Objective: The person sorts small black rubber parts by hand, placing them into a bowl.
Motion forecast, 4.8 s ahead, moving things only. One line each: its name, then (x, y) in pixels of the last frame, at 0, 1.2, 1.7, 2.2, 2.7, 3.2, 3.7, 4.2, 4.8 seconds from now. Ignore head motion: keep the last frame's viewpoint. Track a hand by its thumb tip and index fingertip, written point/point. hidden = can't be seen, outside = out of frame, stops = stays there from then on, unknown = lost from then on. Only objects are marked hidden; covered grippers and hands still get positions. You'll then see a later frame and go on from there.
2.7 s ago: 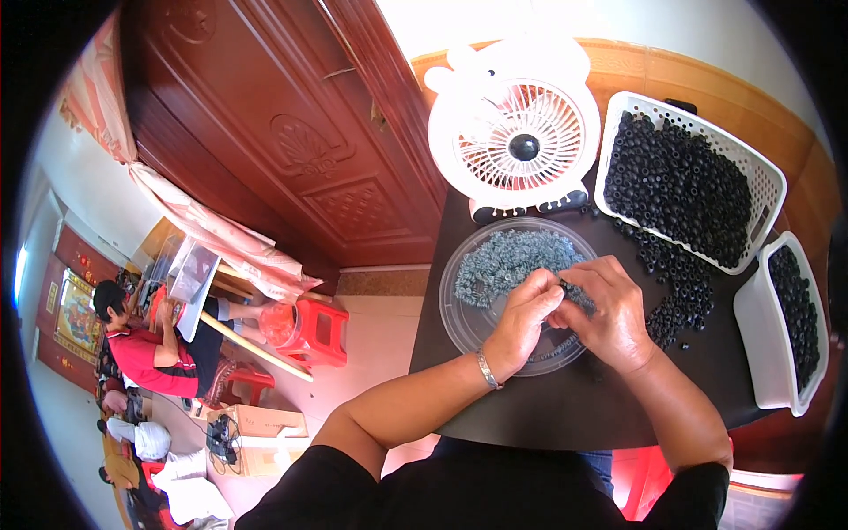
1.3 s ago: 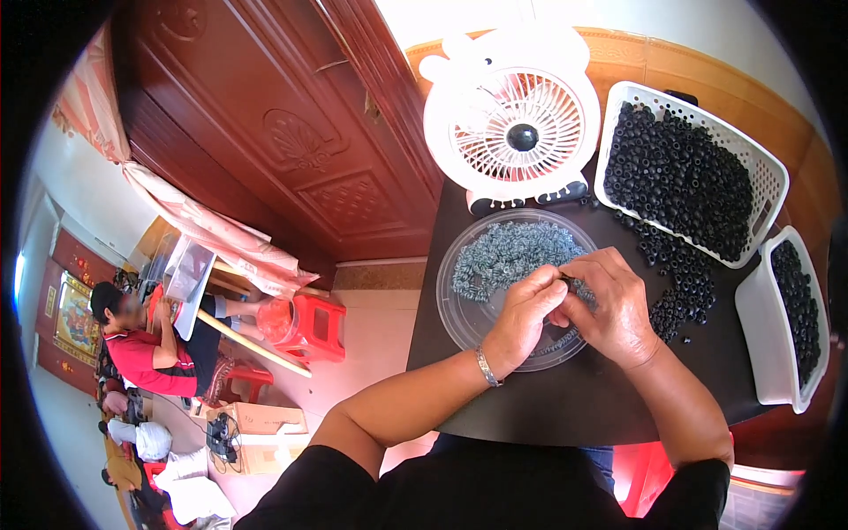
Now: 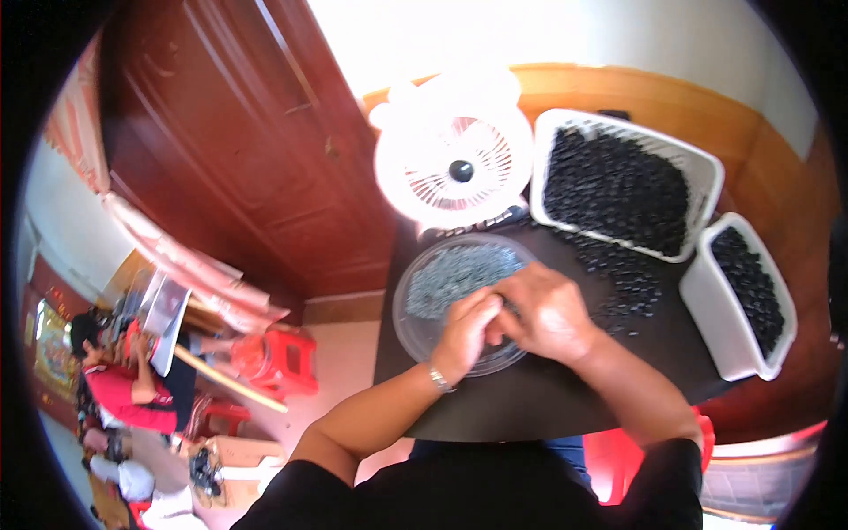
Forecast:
clear round bowl of small blue parts: (470, 303) (470, 303) (470, 303) (482, 311) (481, 321) (425, 340) (423, 339) (453, 327) (460, 325)
left hand: (493, 295)/(505, 309) (492, 302)/(497, 311) (408, 315)/(406, 308) (408, 311)/(404, 280) (402, 306)/(402, 287) (353, 328)/(350, 303) (347, 327)/(347, 309) (377, 316)/(382, 304) (381, 314)/(386, 301)
right hand: (503, 308)/(511, 297) (654, 318)/(656, 309) (587, 319)/(580, 310) (577, 306)/(570, 293) (568, 312)/(562, 295) (547, 301)/(544, 278) (551, 334)/(547, 320) (556, 245)/(552, 234) (547, 240)/(545, 226)

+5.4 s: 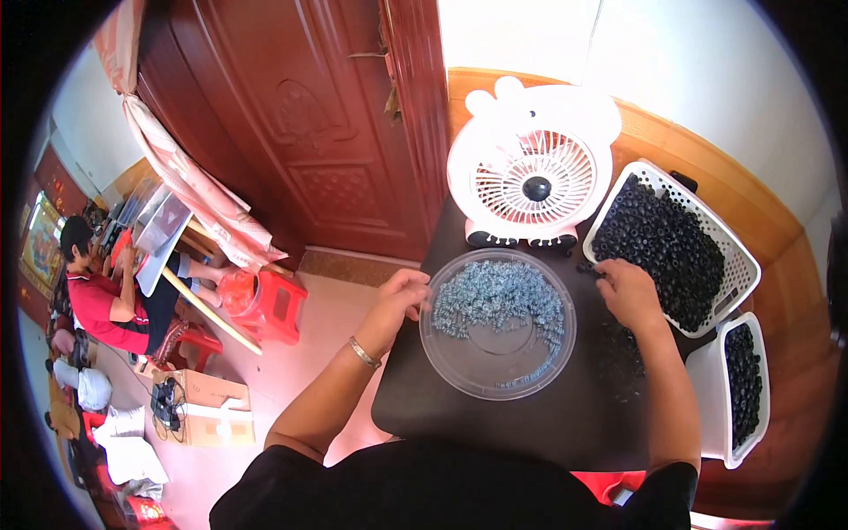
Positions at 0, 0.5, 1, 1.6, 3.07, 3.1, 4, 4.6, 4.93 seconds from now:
clear round bowl of small blue parts: (498, 323) (523, 321) stops
small black rubber cap: hidden hidden (584, 314) (560, 321) (527, 270) (522, 266) (559, 318) (556, 323) (562, 342)
left hand: (420, 291)/(427, 281) (446, 293)/(456, 282) (554, 301)/(562, 304) (553, 314)/(564, 321) (520, 270)/(532, 281) (512, 262)/(525, 273) (551, 309)/(559, 325) (547, 314)/(557, 330) (556, 329)/(563, 339)
right hand: (603, 282)/(602, 272) (595, 282)/(595, 275) (582, 325)/(594, 310) (560, 334)/(570, 318) (575, 328)/(576, 318) (575, 329)/(576, 320) (581, 310)/(577, 310) (567, 322)/(564, 326) (570, 329)/(569, 324)

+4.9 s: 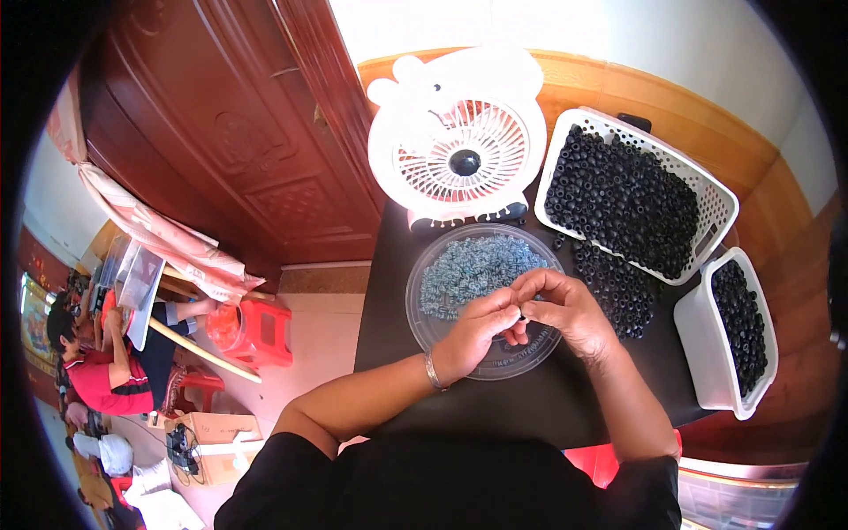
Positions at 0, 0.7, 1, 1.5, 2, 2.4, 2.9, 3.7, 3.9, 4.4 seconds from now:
small black rubber cap: (522, 317) (503, 290) (508, 295) (518, 305) (516, 305) (517, 302) (520, 305) stops
left hand: (513, 305)/(524, 313) (493, 284)/(506, 294) (498, 289)/(510, 300) (509, 296)/(521, 310) (504, 295)/(520, 306) (506, 295)/(520, 304) (518, 306)/(518, 310) (509, 298)/(523, 310) stops
right hand: (527, 302)/(526, 297) (602, 291)/(600, 288) (599, 281)/(598, 277) (533, 301)/(529, 293) (536, 299)/(532, 295) (535, 297)/(530, 290) (535, 299)/(532, 291) (538, 295)/(530, 290) (537, 299)/(530, 292) (534, 308)/(527, 299)

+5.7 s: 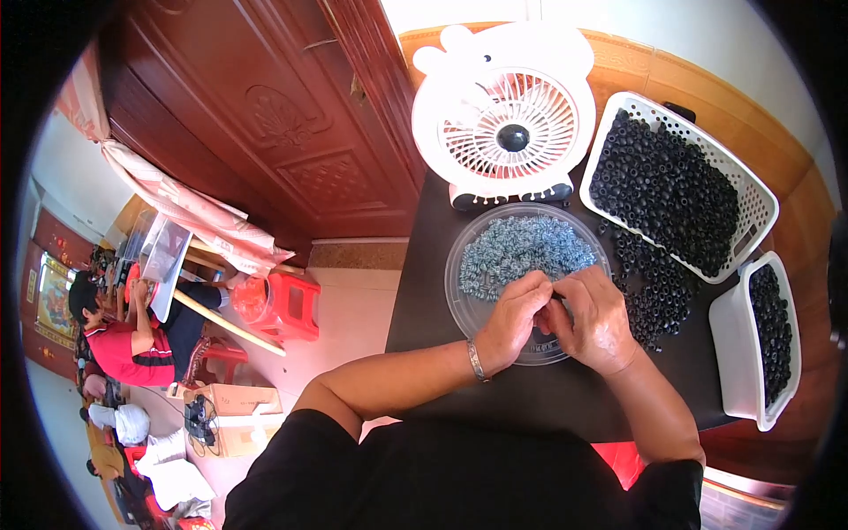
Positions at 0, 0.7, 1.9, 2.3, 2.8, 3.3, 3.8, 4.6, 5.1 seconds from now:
small black rubber cap: hidden hidden (585, 276) (551, 270) (550, 265) (516, 232) (519, 237) (546, 264) hidden
left hand: (547, 283)/(556, 299) (548, 278)/(559, 285) (554, 273)/(563, 286) (541, 263)/(558, 273) (539, 256)/(554, 268) (502, 226)/(517, 239) (506, 231)/(521, 243) (535, 253)/(550, 264) (561, 284)/(558, 287)
right hand: (556, 302)/(561, 290) (782, 286)/(788, 280) (595, 287)/(596, 263) (557, 285)/(555, 262) (559, 276)/(561, 259) (565, 286)/(564, 280) (565, 283)/(564, 279) (558, 256)/(553, 258) (560, 258)/(561, 283)

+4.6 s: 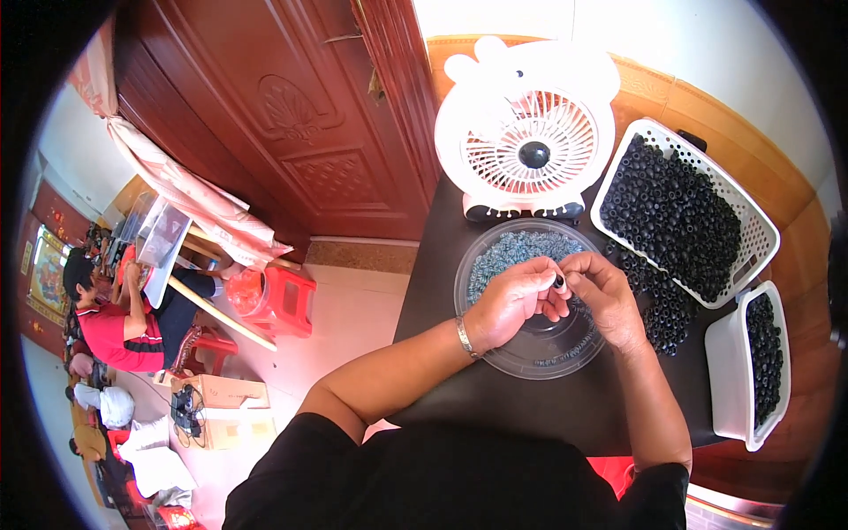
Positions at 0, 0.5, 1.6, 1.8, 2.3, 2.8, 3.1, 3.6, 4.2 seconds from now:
left hand: (549, 270)/(561, 282) (572, 303)/(568, 305) (553, 274)/(561, 290) (555, 276)/(563, 294) (550, 278)/(558, 297) (534, 259)/(541, 279) (535, 259)/(544, 279) (537, 262)/(545, 283) (548, 275)/(561, 294)
right hand: (569, 275)/(564, 275) (572, 276)/(569, 301) (577, 280)/(573, 280) (572, 288)/(572, 285) (588, 274)/(590, 274) (641, 279)/(641, 272) (624, 303)/(624, 292) (621, 299)/(623, 295) (571, 311)/(576, 303)

